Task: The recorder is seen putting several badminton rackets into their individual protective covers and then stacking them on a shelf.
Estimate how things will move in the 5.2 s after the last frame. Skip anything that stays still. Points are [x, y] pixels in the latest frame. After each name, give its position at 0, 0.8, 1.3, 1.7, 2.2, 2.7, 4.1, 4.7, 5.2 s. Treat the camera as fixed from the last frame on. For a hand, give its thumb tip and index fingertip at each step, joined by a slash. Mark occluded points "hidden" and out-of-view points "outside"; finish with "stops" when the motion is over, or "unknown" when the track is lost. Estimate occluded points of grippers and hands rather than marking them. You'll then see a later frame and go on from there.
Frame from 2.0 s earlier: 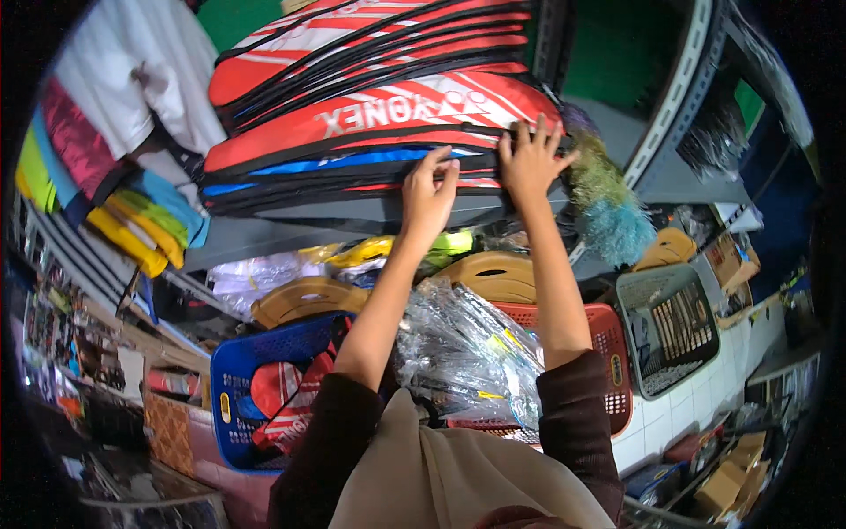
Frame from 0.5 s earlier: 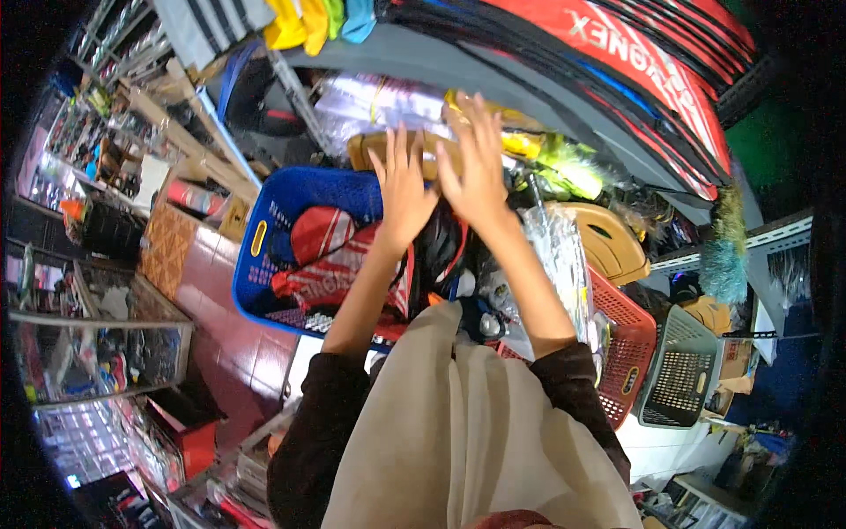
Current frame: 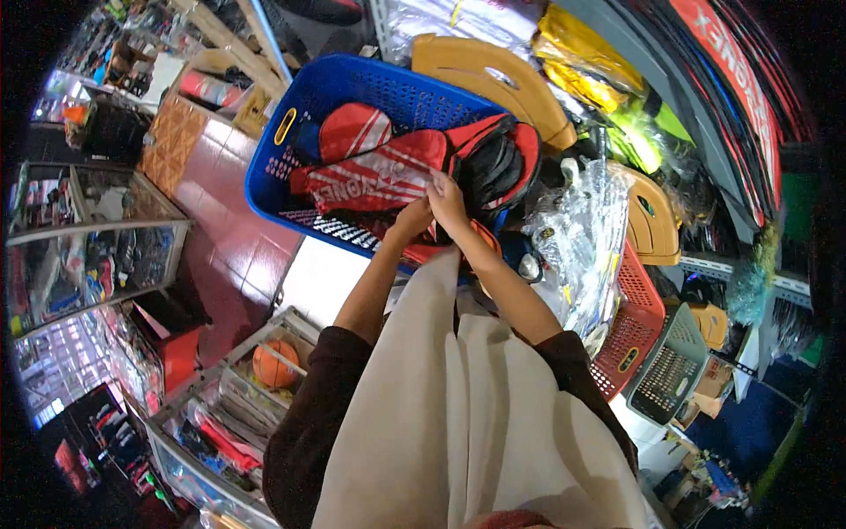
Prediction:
red Yonex racket cover: [377, 176] [378, 176] [384, 178] [461, 136] [711, 205] [794, 232] [694, 151] [681, 171] [607, 76]
left hand: [437, 213]/[434, 201] [430, 204]/[422, 192] [428, 186]/[422, 181] [485, 157]/[478, 151] [666, 260]/[677, 225] [758, 234]/[744, 222] [622, 18]/[609, 34] [680, 182]/[664, 91] [616, 80]/[593, 28]
right hand: [424, 179]/[429, 167] [440, 192]/[442, 191] [433, 197]/[434, 187] [473, 192]/[492, 153] [720, 239]/[726, 210] unknown

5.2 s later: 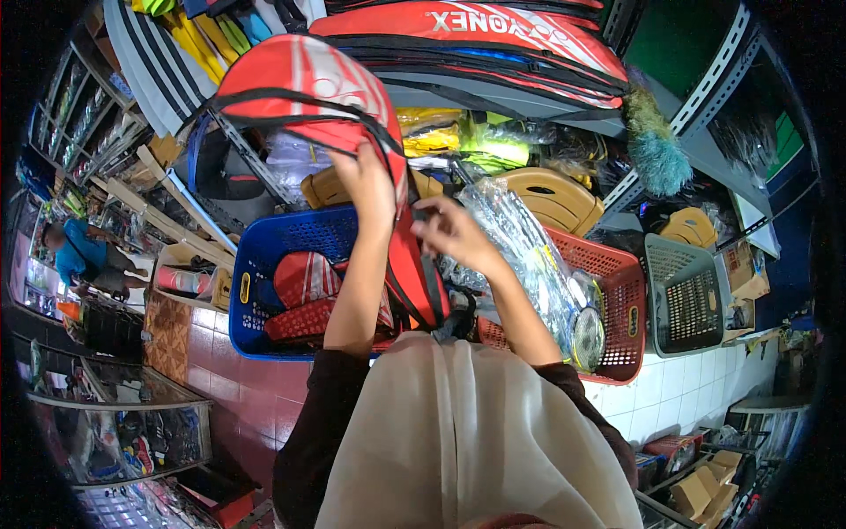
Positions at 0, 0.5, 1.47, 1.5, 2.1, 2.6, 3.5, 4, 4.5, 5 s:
red Yonex racket cover: [364, 139] [307, 192] [445, 175] [443, 175] [420, 185] [412, 217] [426, 209] stops
yellow and black racket in plastic wrap: [555, 294] [555, 294] [555, 294] [555, 294] [555, 294] [555, 294] [555, 294] [555, 294] [573, 297] [610, 237]
left hand: [363, 138]/[338, 120] [241, 228]/[237, 204] [489, 270]/[487, 229] [484, 272]/[473, 217] [461, 240]/[446, 203] [452, 239]/[442, 211] [537, 267]/[543, 255] [529, 247]/[537, 230] [529, 275]/[528, 260] [511, 297]/[503, 277]
right hand: [416, 230]/[416, 210] [449, 199]/[442, 169] [476, 81]/[459, 67] [475, 81]/[458, 69] [468, 134]/[456, 119] [465, 169]/[467, 153] [568, 299]/[564, 294] [555, 303]/[547, 297] [567, 291]/[558, 288] [583, 254]/[574, 258]

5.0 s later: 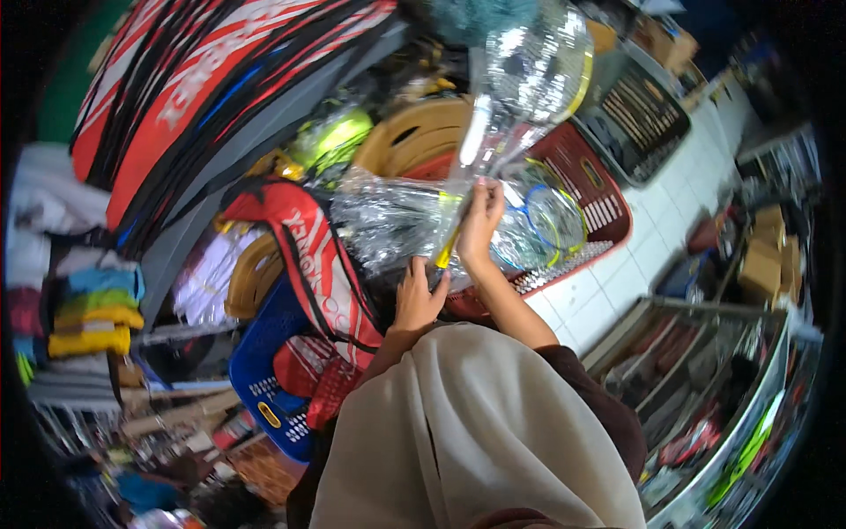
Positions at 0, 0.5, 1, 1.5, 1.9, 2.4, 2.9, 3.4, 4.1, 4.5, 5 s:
red Yonex racket cover: [319, 264] [319, 264] [319, 264] [319, 264] [319, 264] [319, 264] [319, 264] [319, 264] [319, 264] [317, 275] [284, 268]
yellow and black racket in plastic wrap: [502, 126] [356, 95] [263, 149] [188, 128] [255, 79] [354, 123] [243, 202] [224, 246] [324, 124] [325, 147] [320, 161]
left hand: [446, 273]/[425, 260] [408, 286]/[377, 281] [372, 300]/[352, 301] [307, 298]/[294, 295] [293, 293]/[270, 296] [153, 250]/[119, 255] [92, 121]/[74, 119] [90, 172]/[102, 132] [255, 243]/[254, 241] [355, 266]/[335, 265] [296, 303]/[287, 284]
right hand: [480, 181]/[476, 191] [349, 221]/[354, 222] [247, 238]/[247, 178] [169, 169]/[166, 94] [210, 105]/[219, 90] [402, 95]/[376, 86] [289, 196]/[270, 176] [315, 217]/[265, 196] [378, 204]/[386, 201] [365, 231]/[368, 221] [357, 253]/[354, 236]

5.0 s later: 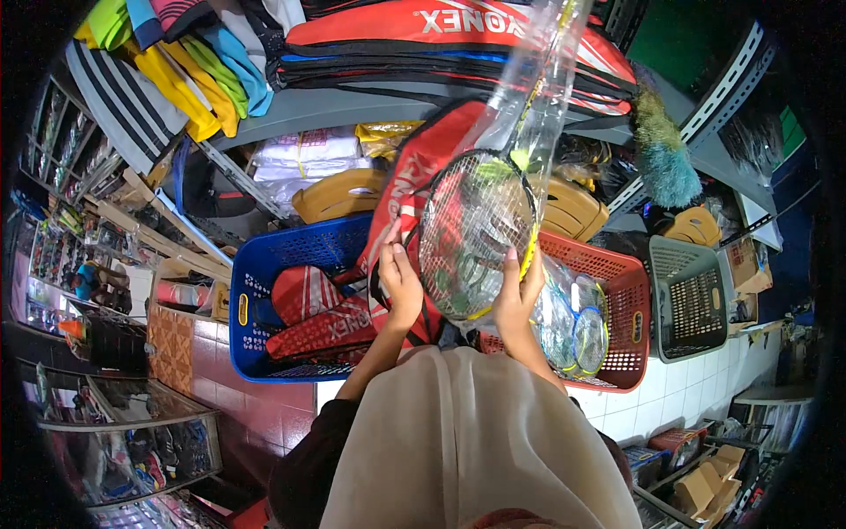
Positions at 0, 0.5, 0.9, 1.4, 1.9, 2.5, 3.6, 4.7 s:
red Yonex racket cover: [407, 212] [363, 206] [335, 170] [353, 111] [357, 90] [375, 91] [433, 228] [441, 108]
yellow and black racket in plastic wrap: [502, 165] [530, 153] [573, 160] [583, 118] [444, 96] [428, 106] [449, 131] [414, 145]
left hand: [397, 244]/[400, 225] [360, 275]/[363, 229] [325, 287]/[300, 266] [326, 171]/[338, 142] [357, 145]/[373, 122] [360, 147]/[383, 128] [437, 215]/[429, 174] [448, 8]/outside
right hand: [509, 250]/[512, 237] [521, 276]/[554, 240] [565, 277]/[602, 242] [529, 213]/[581, 199] [437, 208]/[448, 172] [439, 230]/[449, 183] [467, 203]/[466, 164] [404, 168]/[433, 116]

